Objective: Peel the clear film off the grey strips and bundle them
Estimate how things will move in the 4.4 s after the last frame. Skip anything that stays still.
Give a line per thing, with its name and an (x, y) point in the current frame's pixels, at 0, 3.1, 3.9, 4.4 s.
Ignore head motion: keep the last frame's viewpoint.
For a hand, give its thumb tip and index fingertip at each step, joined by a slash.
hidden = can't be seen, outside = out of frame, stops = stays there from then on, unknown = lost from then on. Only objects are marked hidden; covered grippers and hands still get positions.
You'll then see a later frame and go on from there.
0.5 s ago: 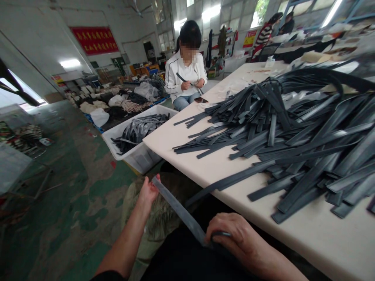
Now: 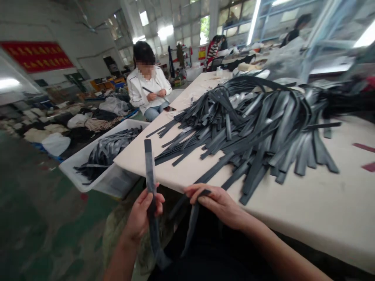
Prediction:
olive woven sack: (120, 230) (146, 225) (140, 227) (145, 224)
left hand: (153, 194)/(157, 186) (145, 210)/(143, 207) (131, 185)/(129, 184) (130, 192)/(124, 189)
right hand: (199, 198)/(192, 205) (214, 170)/(215, 163) unknown

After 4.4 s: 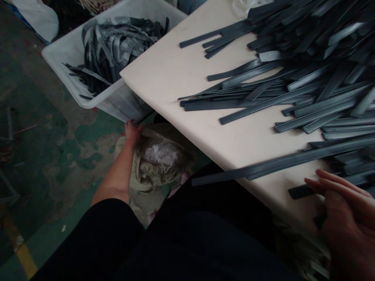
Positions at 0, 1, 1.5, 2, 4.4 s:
olive woven sack: (155, 160) (151, 158) (151, 157) (147, 160) hidden
left hand: (142, 126)/(135, 120) (175, 162)/(173, 157) (162, 157)/(160, 151) (134, 149)/(131, 147) unknown
right hand: (320, 187)/(315, 180) (309, 186)/(303, 177) (311, 187)/(302, 178) (251, 212)/(237, 205) (146, 144)/(144, 142)

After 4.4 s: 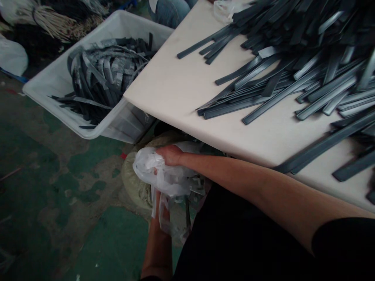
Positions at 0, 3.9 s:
bunch of clear film sleeves: (164, 178) outside

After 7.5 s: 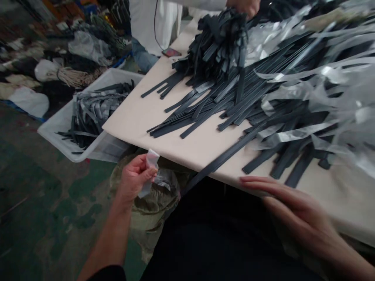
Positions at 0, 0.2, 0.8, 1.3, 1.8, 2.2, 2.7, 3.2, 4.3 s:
single clear film sleeve: (150, 170) (200, 176) (194, 176) (198, 153) (201, 150) (197, 151) (177, 159) (128, 194) (156, 173)
long grey strip: (237, 147) (237, 147) (237, 147) (237, 147) (237, 147) (237, 147) (237, 147) (237, 147) (194, 168)
left hand: (157, 170)/(154, 159) (202, 189)/(200, 176) (204, 182)/(199, 181) (201, 182)/(200, 176) (189, 197)/(192, 187) (190, 209)/(193, 199) (145, 200)/(145, 213) (112, 172)/(124, 178) (149, 170)/(156, 168)

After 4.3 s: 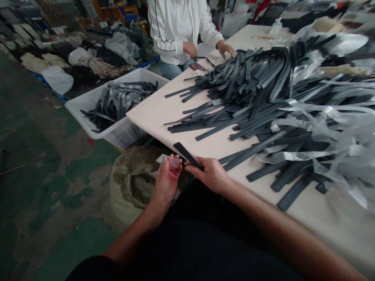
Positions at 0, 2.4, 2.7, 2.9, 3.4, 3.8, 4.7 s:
single clear film sleeve: (170, 162) hidden (157, 142) (175, 151) (209, 184) (219, 191) (213, 191)
long grey strip: (202, 167) hidden (287, 234) (264, 230) (250, 220) (250, 213) (234, 209)
right hand: (186, 168)/(188, 170) (244, 184)/(223, 145) (330, 268)/(295, 226) (266, 236)/(249, 209) (251, 228)/(238, 202) (252, 223)/(240, 201) (221, 204)/(212, 202)

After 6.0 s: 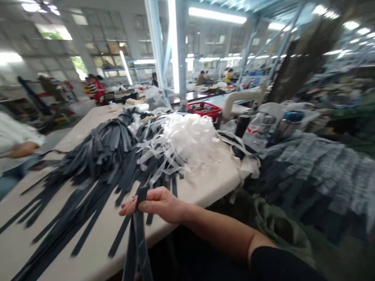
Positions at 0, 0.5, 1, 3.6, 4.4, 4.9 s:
single clear film sleeve: (142, 258) (174, 244) (174, 265) (307, 143) (284, 152) (284, 152)
long grey strip: (142, 258) (176, 242) (173, 264) (301, 150) (279, 157) (279, 157)
right hand: (144, 205)/(130, 211) (194, 174)/(185, 184) (165, 170)/(156, 176) outside (280, 152)/(271, 151) (228, 173)/(223, 166)

